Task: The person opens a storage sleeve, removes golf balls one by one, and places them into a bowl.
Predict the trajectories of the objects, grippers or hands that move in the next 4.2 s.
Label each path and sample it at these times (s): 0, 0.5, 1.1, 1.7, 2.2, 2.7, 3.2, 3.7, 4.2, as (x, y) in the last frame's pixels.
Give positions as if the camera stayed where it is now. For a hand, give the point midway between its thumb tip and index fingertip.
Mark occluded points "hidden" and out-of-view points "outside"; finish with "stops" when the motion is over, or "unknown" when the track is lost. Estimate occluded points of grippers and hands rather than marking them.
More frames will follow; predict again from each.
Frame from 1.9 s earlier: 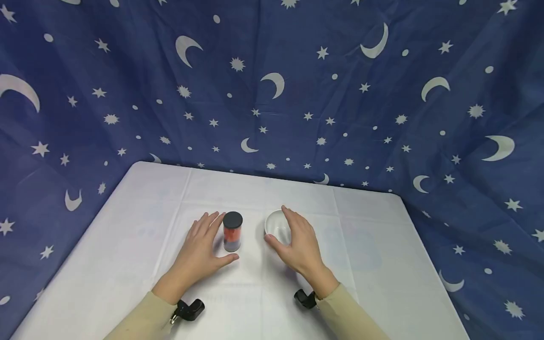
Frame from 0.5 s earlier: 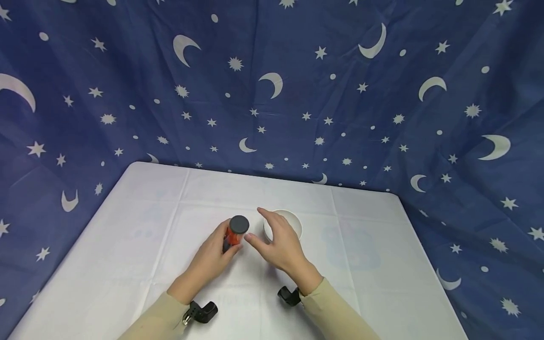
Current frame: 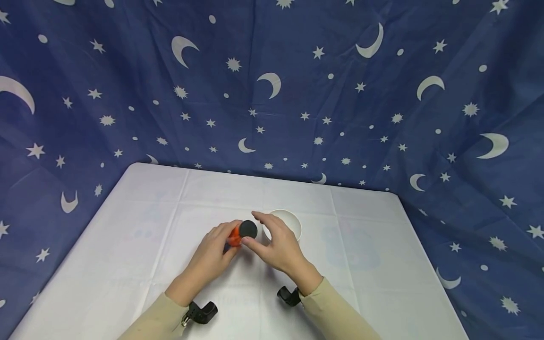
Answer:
black round cap: (247, 230) (251, 232) (254, 233) (253, 236) (252, 242) (255, 242) (256, 241) (259, 237) (262, 239)
orange golf ball: (239, 232) (241, 233) (242, 235) (243, 237) (243, 240) (246, 240) (247, 240) stops
right hand: (248, 227) (247, 232) (250, 234) (250, 238) (249, 243) (253, 245) (255, 243) (256, 239) (259, 243)

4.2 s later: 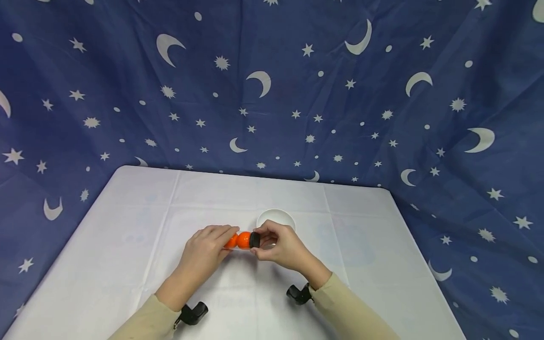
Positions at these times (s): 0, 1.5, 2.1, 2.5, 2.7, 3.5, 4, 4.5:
clear plastic storage sleeve: (232, 241) (223, 239) (218, 239) stops
black round cap: (255, 240) (261, 237) (259, 242) (253, 253) (248, 259) (247, 271) stops
orange golf ball: (244, 240) (233, 237) (229, 236) stops
orange golf ball: (231, 241) (219, 240) (215, 240) (210, 237) stops
left hand: (235, 240) (224, 239) (220, 239) stops
right hand: (253, 243) (259, 237) (258, 242) (252, 255) (248, 261) (245, 273) (247, 270) (250, 260)

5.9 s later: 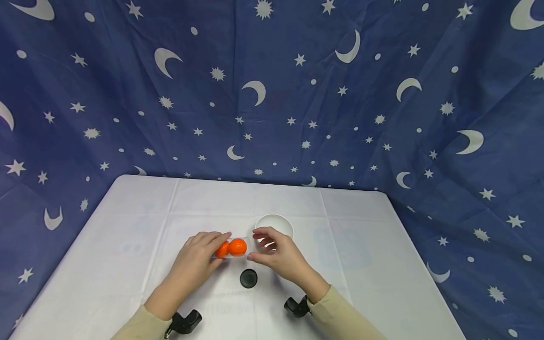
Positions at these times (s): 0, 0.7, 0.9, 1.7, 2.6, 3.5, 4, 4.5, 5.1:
orange golf ball: (238, 247) (239, 247) (239, 247) (238, 245) (248, 247) (260, 230) (260, 225) (259, 226) (259, 230)
right hand: (250, 244) (249, 249) (248, 249) (247, 250) (248, 250) (262, 231) stops

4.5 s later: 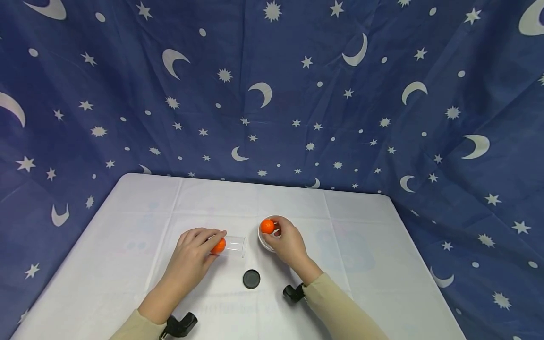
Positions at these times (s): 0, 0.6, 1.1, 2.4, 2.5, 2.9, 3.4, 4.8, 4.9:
clear plastic storage sleeve: hidden (223, 246) (225, 245) (230, 247) stops
orange golf ball: (267, 227) (267, 230) (287, 241) stops
orange golf ball: hidden (220, 246) (222, 245) (228, 247) (228, 247) (231, 248) (232, 248) (256, 251) (257, 251)
right hand: (265, 228) (266, 227) (273, 225) (265, 247) (264, 249) (258, 251) stops

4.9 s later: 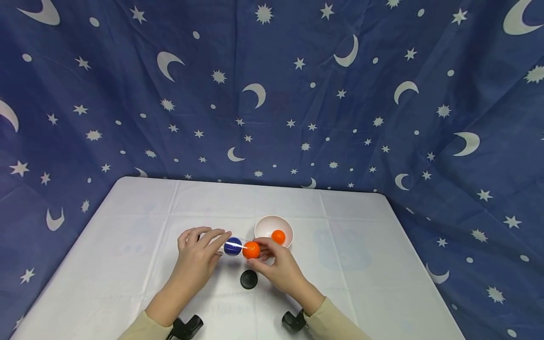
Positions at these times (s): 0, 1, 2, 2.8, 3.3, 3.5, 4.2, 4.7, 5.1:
orange golf ball: (252, 250) (267, 223) (263, 226) (266, 230) stops
blue golf ball: (233, 246) (232, 246) (231, 246) (232, 244) (231, 246) (231, 246) (234, 248) (234, 248) (244, 251)
right hand: (250, 251) (266, 223) (261, 229) (264, 231) (261, 240) (257, 244) (247, 252) stops

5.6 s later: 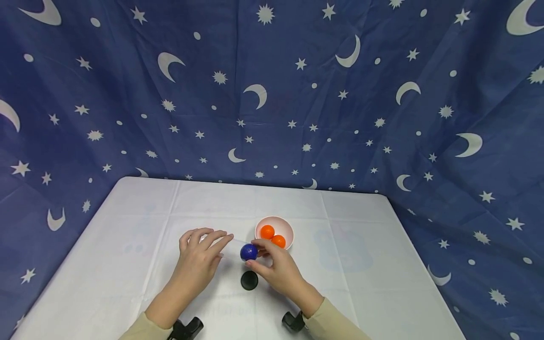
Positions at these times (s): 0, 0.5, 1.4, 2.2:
blue golf ball: (249, 252) (251, 252) (270, 232) (279, 227)
right hand: (248, 253) (250, 254) (269, 233) (276, 227)

